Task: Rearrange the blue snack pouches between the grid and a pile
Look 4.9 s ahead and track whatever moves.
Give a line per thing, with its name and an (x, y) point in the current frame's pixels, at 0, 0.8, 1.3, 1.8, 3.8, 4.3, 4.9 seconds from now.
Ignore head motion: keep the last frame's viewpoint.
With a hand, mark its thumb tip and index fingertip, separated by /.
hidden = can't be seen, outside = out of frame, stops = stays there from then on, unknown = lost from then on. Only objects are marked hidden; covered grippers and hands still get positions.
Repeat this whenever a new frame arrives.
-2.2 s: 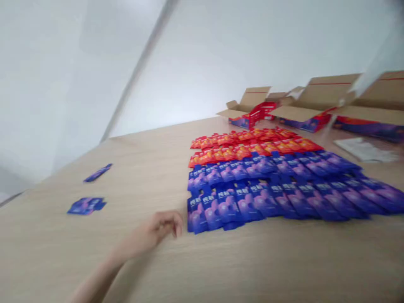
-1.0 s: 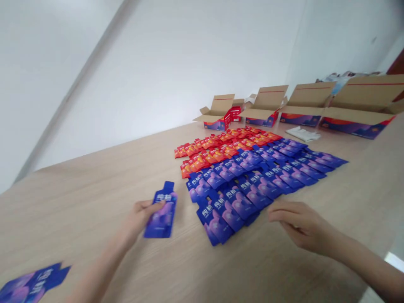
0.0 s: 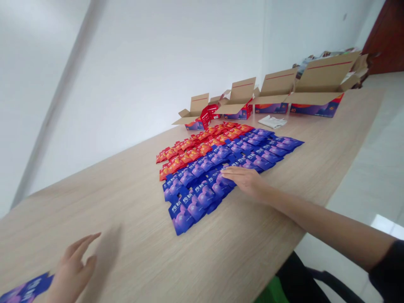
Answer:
blue snack pouch: (27, 291) outside hidden hidden hidden hidden hidden
right hand: (233, 176)/(221, 177) (240, 189)/(228, 187) (241, 183)/(232, 186) (228, 213)/(213, 214) (231, 250)/(229, 253) (225, 201)/(209, 182) (225, 200)/(213, 184)

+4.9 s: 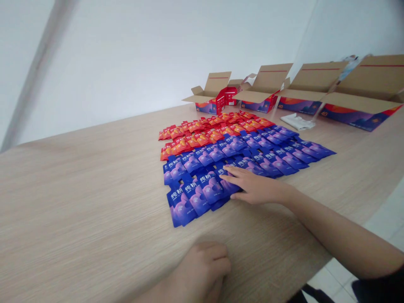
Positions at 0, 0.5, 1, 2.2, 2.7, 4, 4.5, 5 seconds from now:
blue snack pouch: (227, 178) (228, 177) (187, 271) (185, 278) (185, 278) (185, 278) (187, 277) (195, 275)
left hand: (223, 276)/(218, 286) (222, 277)/(218, 286) (141, 255)/(150, 278) (201, 197)/(198, 185) (199, 195)/(197, 184) (185, 204)/(184, 191) (181, 203)/(180, 189) (194, 219)/(196, 198)
right hand: (233, 197)/(221, 177) (243, 182)/(222, 175) (213, 296)/(193, 277) outside/(181, 298) outside/(179, 298) outside/(177, 300) outside/(189, 283) (260, 180)/(251, 165)

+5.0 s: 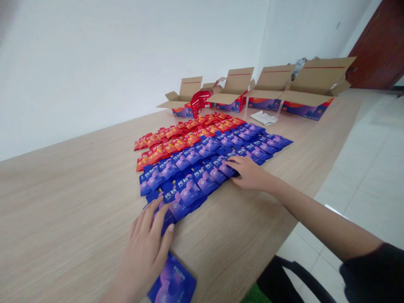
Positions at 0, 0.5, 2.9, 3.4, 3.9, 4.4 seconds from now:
blue snack pouch: (172, 282) (170, 278) (112, 300) outside outside outside
blue snack pouch: (229, 167) (228, 166) (149, 274) (134, 291) outside outside
blue snack pouch: hidden hidden (227, 170) (133, 297) outside outside
left hand: (170, 226)/(172, 205) (169, 291)/(176, 258) (145, 300)/(146, 264) outside/(139, 279) outside outside/(117, 286)
right hand: (233, 177)/(225, 164) (235, 171)/(226, 164) (231, 172)/(222, 164) outside outside outside

